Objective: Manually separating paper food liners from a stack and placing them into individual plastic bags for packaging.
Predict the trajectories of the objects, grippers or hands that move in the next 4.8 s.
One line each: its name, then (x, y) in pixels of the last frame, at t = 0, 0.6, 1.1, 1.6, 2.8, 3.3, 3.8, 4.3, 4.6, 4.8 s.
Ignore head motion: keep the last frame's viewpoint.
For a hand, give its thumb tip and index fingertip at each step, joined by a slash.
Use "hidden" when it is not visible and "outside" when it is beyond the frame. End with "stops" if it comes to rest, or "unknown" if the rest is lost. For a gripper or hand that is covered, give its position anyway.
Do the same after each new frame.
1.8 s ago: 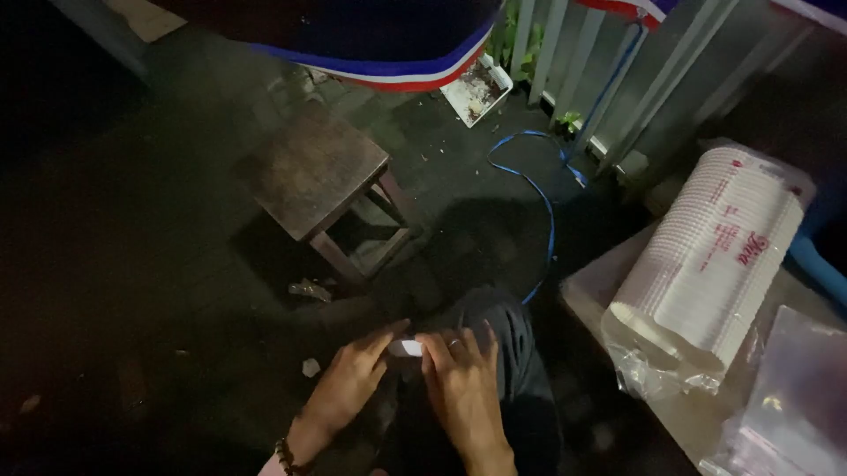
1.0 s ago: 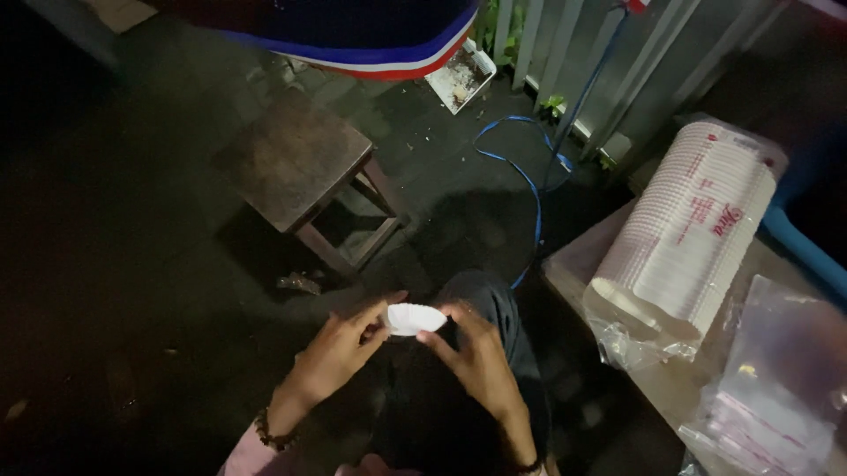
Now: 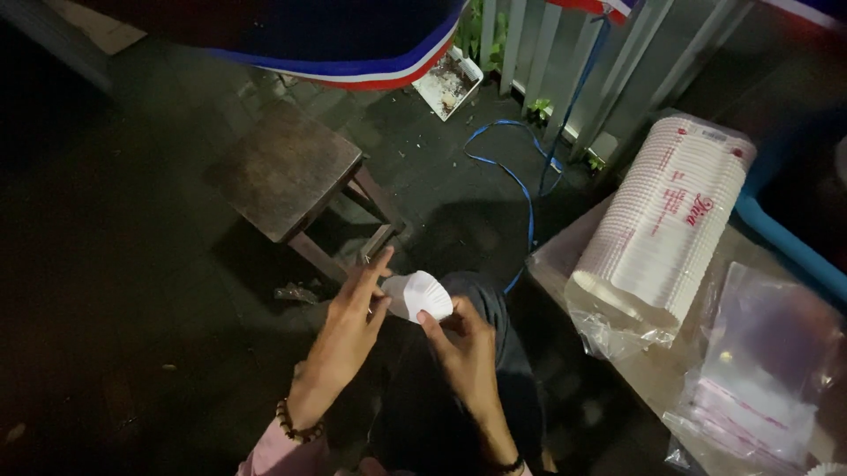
white oval paper liner: (420, 296) (418, 304) (433, 318) (436, 313) (451, 286) (449, 291) (451, 276) (441, 259) (455, 250) (458, 250)
clear plastic bag: (384, 268) (374, 258) (394, 274) (397, 250) (432, 238) (424, 243) (435, 249) (430, 245) (455, 257) (461, 263)
left hand: (388, 303)/(390, 250) (388, 299)/(392, 255) (397, 316)/(383, 278) (402, 259)/(414, 225) (442, 278)/(465, 246) (435, 242)/(445, 210) (451, 258)/(465, 221) (439, 245)/(454, 209) (466, 261)/(480, 223) (471, 269)/(486, 227)
right hand: (422, 316)/(428, 315) (416, 327)/(422, 325) (436, 345)/(426, 297) (448, 333)/(435, 319) (479, 315)/(462, 305) (471, 316)/(458, 308) (467, 314)/(456, 290) (470, 319)/(467, 297) (478, 312)/(476, 292) (480, 305)/(478, 294)

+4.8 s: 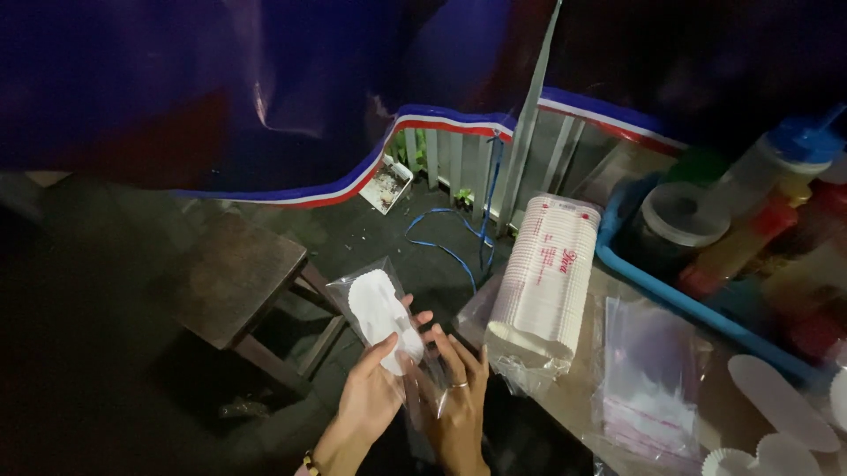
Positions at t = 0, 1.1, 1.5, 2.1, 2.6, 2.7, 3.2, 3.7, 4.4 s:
white oval paper liner: (384, 321) (421, 371) (413, 364) (412, 371) (417, 375) (419, 376) (414, 380) (412, 390) (440, 403)
clear plastic bag: (388, 332) (421, 382) (414, 375) (415, 382) (420, 387) (422, 387) (418, 390) (417, 400) (439, 422)
left hand: (396, 335)/(408, 299) (422, 390)/(418, 363) (399, 370)/(406, 380) (395, 345)/(403, 346) (418, 332)/(424, 313) (419, 335)/(408, 294) (411, 333)/(367, 282) (416, 338)/(412, 319) (430, 367)/(427, 365)
right hand: (410, 367)/(403, 356) (435, 368)/(452, 331) (423, 376)/(464, 326) (437, 377)/(472, 330) (437, 385)/(459, 337) (439, 383)/(459, 340) (440, 387)/(464, 335) (450, 387)/(463, 338) (480, 371)/(495, 340)

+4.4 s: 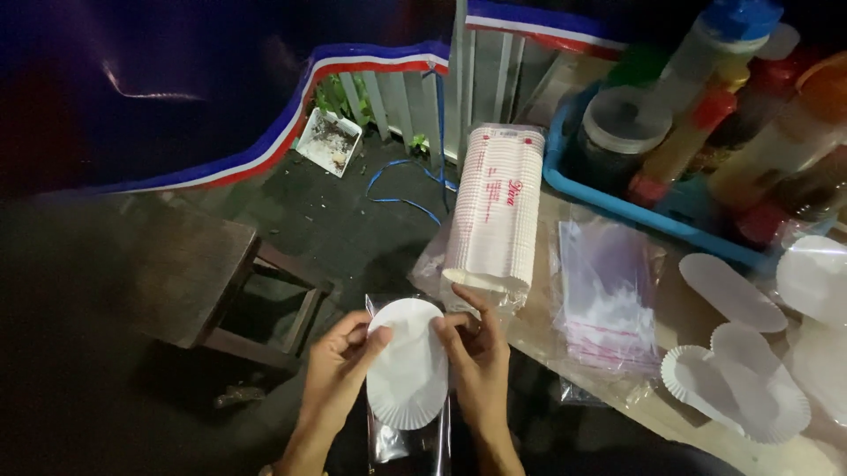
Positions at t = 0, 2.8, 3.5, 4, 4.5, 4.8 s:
white oval paper liner: (406, 362) (645, 230) (679, 248) stops
clear plastic bag: (408, 381) (656, 237) (691, 257) stops
white oval paper liner: (705, 387) (705, 387) (705, 387) (705, 387) (732, 380) (729, 373)
clear plastic bag: hidden hidden hidden hidden (565, 371) (566, 346)
right hand: (439, 324)/(452, 289) (706, 228)/(696, 218) (747, 368)/(752, 339) (752, 392)/(744, 375) (770, 375)/(802, 367) (779, 381)/(773, 367)

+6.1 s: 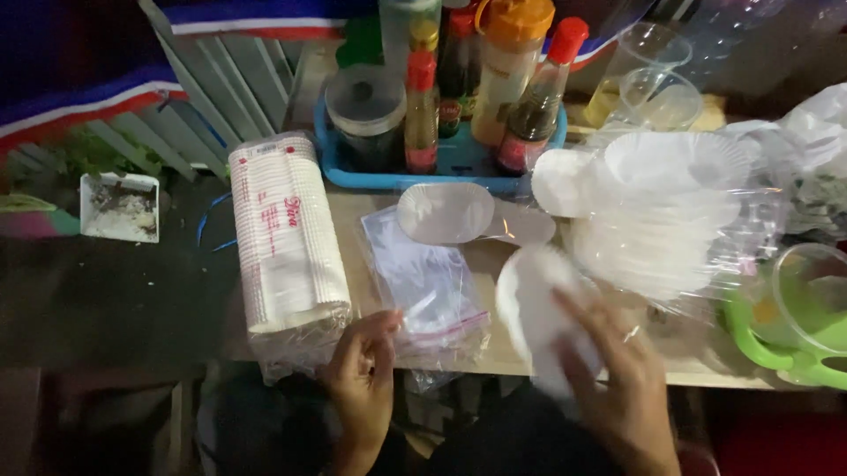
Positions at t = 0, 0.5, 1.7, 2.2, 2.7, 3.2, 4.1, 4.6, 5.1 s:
white oval paper liner: (545, 317) (464, 419) (468, 410) (473, 401) (461, 399) (472, 428) (457, 409) (453, 418) (459, 422)
clear plastic bag: (390, 328) (415, 349) (406, 345) (423, 351) (422, 344) (423, 375) (427, 355) stops
left hand: (385, 334)/(394, 325) (408, 351)/(418, 339) (410, 392)/(428, 368) (438, 407)/(442, 392) (442, 416)/(442, 403) (460, 475)/(465, 459) (426, 380)/(403, 332) (436, 380)/(409, 325) (440, 387)/(414, 329)
right hand: (558, 350)/(555, 300) (487, 435)/(462, 396) (487, 426)/(465, 386) (501, 413)/(469, 383) (486, 427)/(463, 373) (488, 431)/(456, 391) (464, 430)/(441, 400) (445, 440)/(414, 407) (466, 447)/(440, 387)

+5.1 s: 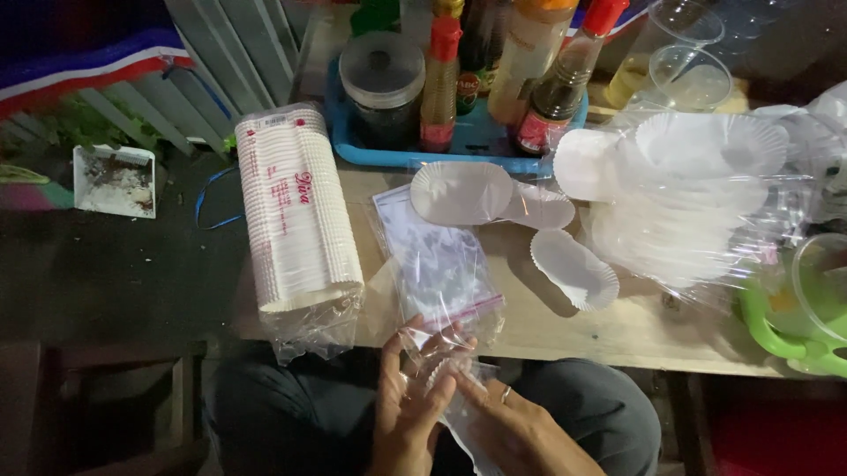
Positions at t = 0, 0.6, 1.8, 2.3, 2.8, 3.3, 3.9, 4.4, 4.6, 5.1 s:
white oval paper liner: (466, 414) (468, 411) (450, 382) (436, 363) (443, 355) (444, 355) (440, 363) (425, 346) (423, 347) (414, 348)
clear plastic bag: (437, 350) (444, 357) (430, 344) (427, 342) (437, 345) (449, 356) (457, 377) (449, 365) (447, 363) (433, 360)
left hand: (449, 380)/(422, 320) (463, 416)/(441, 321) (460, 390)/(438, 319) (442, 365)/(433, 314) (403, 374)/(429, 330) (439, 362)/(453, 338) (429, 339)/(450, 304) (402, 329)/(425, 293) (410, 330)/(423, 293) (403, 320)/(411, 280)
right hand: (472, 438)/(447, 379) (472, 407)/(446, 360) (480, 421)/(458, 367) (480, 407)/(468, 372) (489, 415)/(467, 397) (471, 397)/(497, 350) (489, 395)/(477, 384) (501, 399)/(490, 374) (488, 387)/(484, 371) (487, 391)/(474, 364)

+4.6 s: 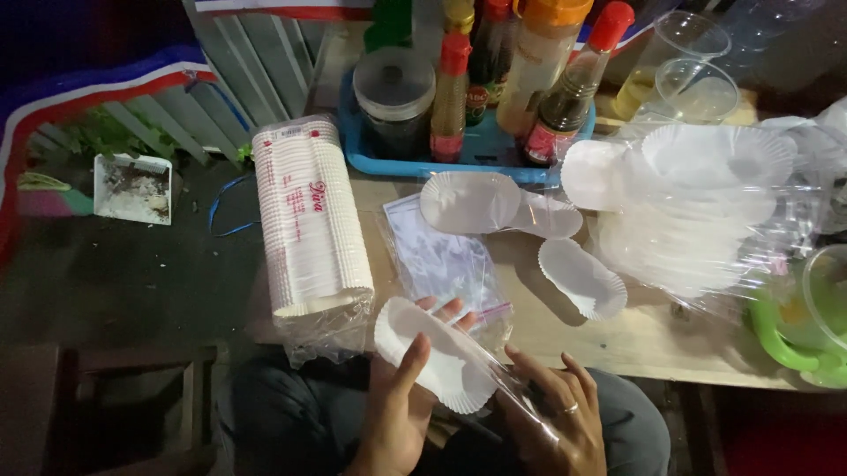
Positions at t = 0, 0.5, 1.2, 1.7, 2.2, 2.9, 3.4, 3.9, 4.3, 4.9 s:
white oval paper liner: (434, 354) (425, 355) (440, 364) (457, 374) (462, 370) (462, 361) (461, 354) (464, 361) (441, 349) (432, 338)
clear plastic bag: (458, 370) (444, 367) (451, 371) (466, 379) (470, 373) (472, 369) (473, 364) (475, 369) (460, 357) (451, 345)
left hand: (422, 337)/(434, 301) (415, 328)/(423, 289) (445, 389)/(426, 287) (444, 396)/(451, 312) (432, 354)/(439, 312) (460, 384)/(451, 317) (459, 379)/(445, 321) (465, 393)/(462, 328) (446, 369)/(428, 314) (455, 357)/(420, 297)
right hand: (498, 395)/(494, 379) (498, 400)/(484, 372) (495, 420)/(481, 396) (506, 391)/(517, 383) (519, 389)/(504, 383) (525, 390)/(549, 378) (518, 391)/(513, 386) (515, 393)/(511, 392) (520, 399)/(503, 373) (574, 389)/(565, 374)

